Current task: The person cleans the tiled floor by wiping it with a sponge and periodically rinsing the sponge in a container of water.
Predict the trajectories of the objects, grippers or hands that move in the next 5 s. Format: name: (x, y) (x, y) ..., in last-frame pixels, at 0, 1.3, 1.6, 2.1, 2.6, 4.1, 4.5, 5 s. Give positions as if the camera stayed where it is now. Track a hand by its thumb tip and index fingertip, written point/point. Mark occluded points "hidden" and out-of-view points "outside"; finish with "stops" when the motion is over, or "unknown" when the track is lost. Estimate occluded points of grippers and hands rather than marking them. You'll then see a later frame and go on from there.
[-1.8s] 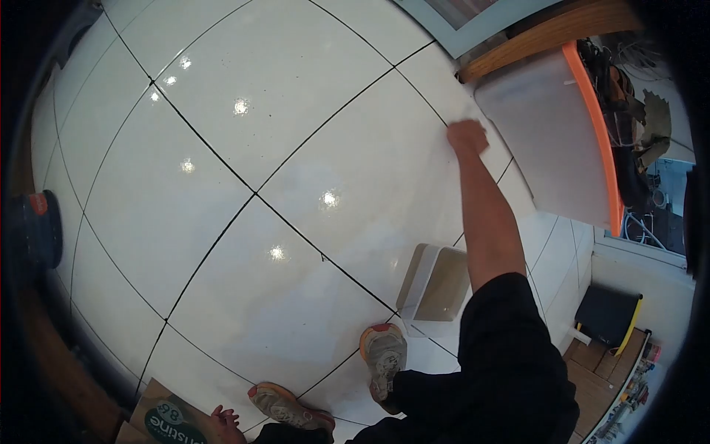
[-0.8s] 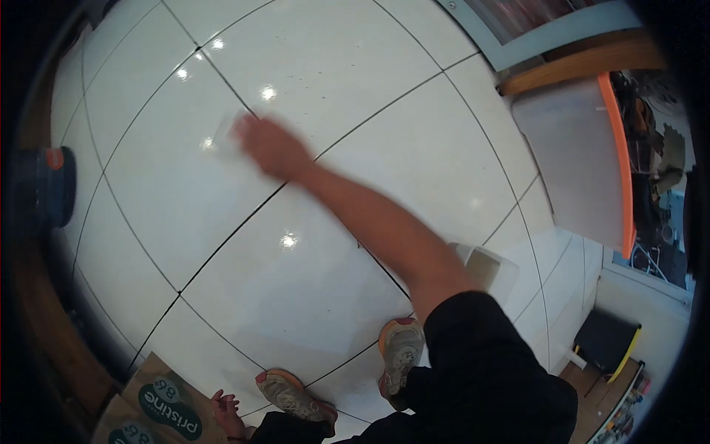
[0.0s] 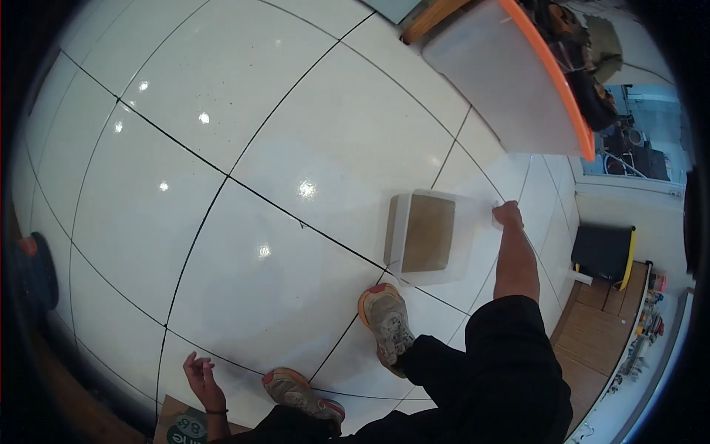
white sponge: (500, 211) (420, 238) (448, 245) (438, 249) (431, 240) (408, 105) (257, 200) (473, 151)
left hand: (203, 363)/(194, 352) outside outside outside outside outside outside (417, 271)/(386, 258)
right hand: (497, 209)/(511, 208) (419, 240)/(406, 219) (452, 219)/(427, 234) (426, 230)/(433, 242) (420, 233)/(429, 247) (389, 112)/(407, 90) (265, 216)/(241, 204) (466, 159)/(474, 139)

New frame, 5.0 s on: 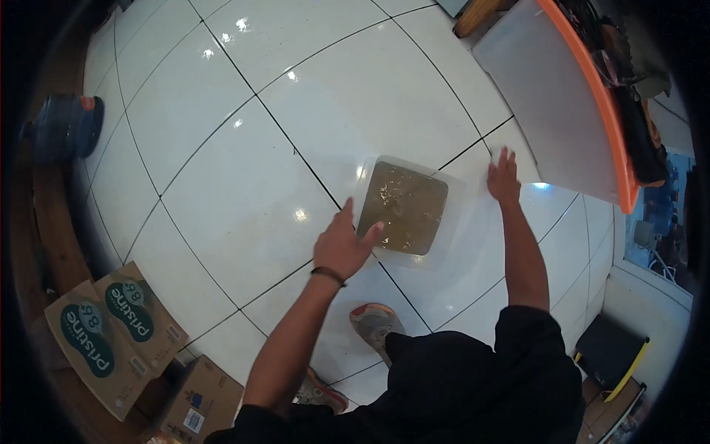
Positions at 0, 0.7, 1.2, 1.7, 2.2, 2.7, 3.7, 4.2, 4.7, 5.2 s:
white sponge: (500, 159) (507, 174) (322, 132) (234, 274) (485, 141) (398, 109) (264, 186) (211, 348) (169, 247) (191, 336)
clear square plastic water container: (407, 209) (341, 266) (272, 324) (265, 358) stops
left hand: (372, 229)/(347, 203) (297, 294)/(296, 296) (259, 358)/(261, 357) (263, 386)/(265, 386) (230, 410)/(227, 409) (276, 439)/(278, 435) (276, 398)/(286, 407) (271, 390)/(278, 400) (265, 390)/(272, 395) (267, 393)/(273, 397)
right hand: (491, 164)/(505, 147) (496, 172)/(514, 166) (314, 146)/(322, 120) (247, 277)/(232, 272) (474, 143)/(487, 134) (385, 122)/(397, 106) (264, 194)/(267, 171) (219, 347)/(211, 347) (176, 254)/(169, 236) (199, 330)/(194, 336)

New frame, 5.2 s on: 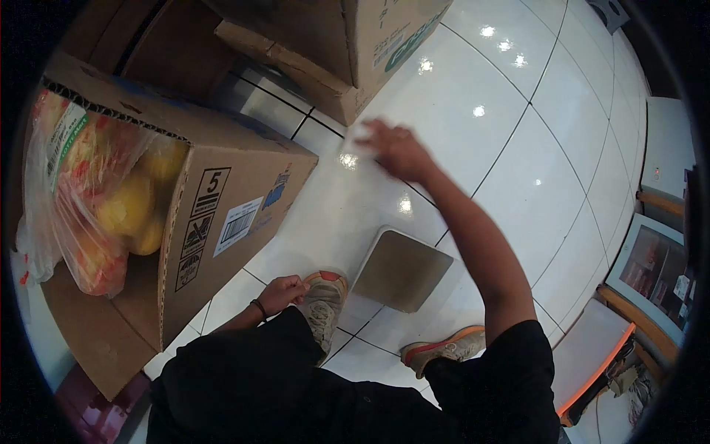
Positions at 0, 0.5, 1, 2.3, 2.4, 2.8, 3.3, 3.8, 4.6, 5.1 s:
white sponge: (362, 139) (394, 192) (454, 139) (463, 203) (481, 213) (529, 242) (523, 241) (478, 232) (561, 289) (580, 289)
left hand: (307, 286)/(301, 295) (302, 288)/(298, 295) (333, 282)/(322, 282) (310, 276)/(310, 272) (308, 277)/(308, 272) (301, 271)/(303, 263) (256, 333)/(256, 314) (440, 440)/(435, 406) outside/(468, 418) outside/(469, 433)
right hand: (386, 157)/(361, 143) (422, 195)/(400, 179) (455, 162)/(456, 135) (447, 210)/(458, 178) (465, 222)/(476, 191) (526, 253)/(551, 225) (509, 253)/(534, 233) (473, 252)/(486, 227) (559, 286)/(567, 282) (597, 287)/(576, 274)

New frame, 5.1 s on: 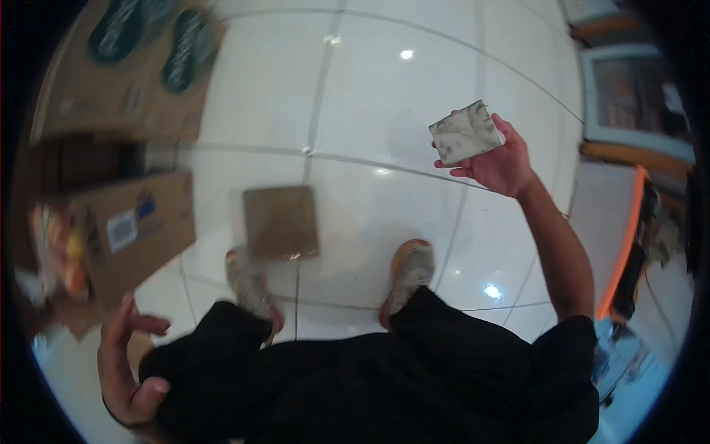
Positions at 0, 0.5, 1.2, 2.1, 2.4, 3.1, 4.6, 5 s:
white sponge: (466, 133) (267, 225) (273, 232) (254, 224) (255, 226) (257, 230) (278, 217) (259, 218)
left hand: (165, 375)/(128, 291) (163, 323)/(164, 271) (206, 234)/(208, 217) (253, 238)/(246, 229) (248, 236)/(244, 231) (244, 230)/(242, 231) (112, 360)/(114, 357) (60, 348)/(61, 348)
right hand: (493, 115)/(448, 119) (269, 247)/(251, 221) (265, 241)/(259, 217) (259, 188)/(236, 204) (258, 191)/(236, 207) (253, 199)/(244, 206) (269, 183)/(256, 195) (243, 186)/(237, 194)

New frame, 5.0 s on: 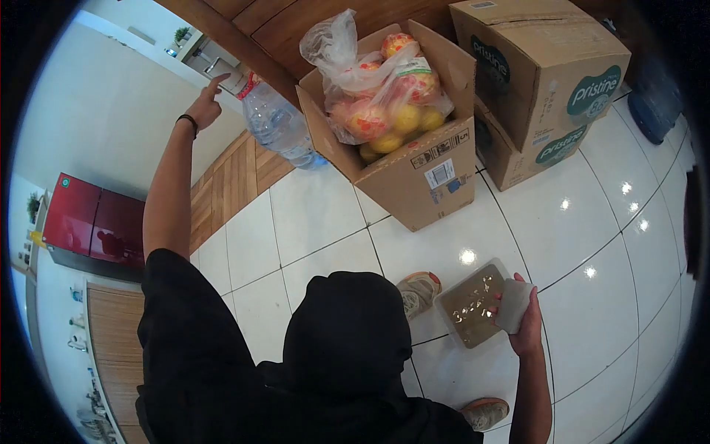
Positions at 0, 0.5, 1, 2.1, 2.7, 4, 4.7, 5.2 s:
white sponge: (514, 305) (494, 315) (479, 305) (539, 239) (562, 315) (557, 358) (586, 380) (573, 380)
left hand: (226, 95)/(224, 95) (263, 105)/(261, 98) (342, 249)/(342, 242) (453, 291)/(444, 281) (454, 282)/(443, 278) (524, 437)/(546, 399) (467, 423)/(480, 370) (482, 424)/(508, 377)
right hand: (538, 285)/(516, 275) (512, 294)/(489, 294) (478, 294)/(474, 307) (533, 241)/(538, 231) (559, 330)/(568, 301) (551, 372)/(558, 357) (578, 380)/(594, 381) (566, 391)/(576, 377)

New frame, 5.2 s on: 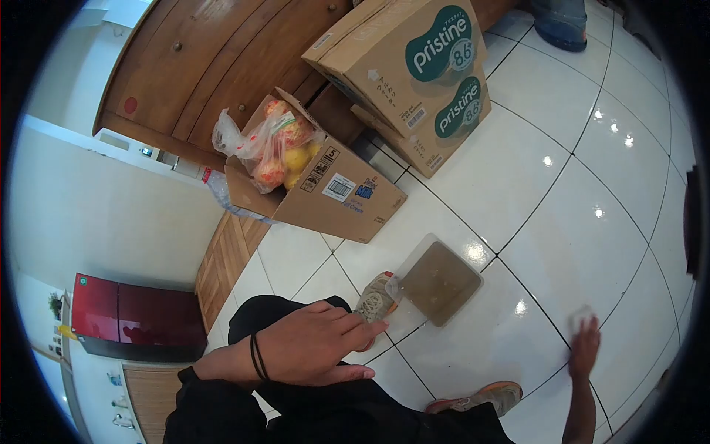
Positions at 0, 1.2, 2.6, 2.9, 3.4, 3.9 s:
white sponge: (581, 324) (617, 348) hidden hidden hidden (116, 3)
left hand: (369, 371)/(383, 323) (441, 337)/(453, 291) (106, 63)/(114, 54) outside outside unknown
right hand: (578, 338)/(585, 320) (606, 354)/(621, 346) unknown

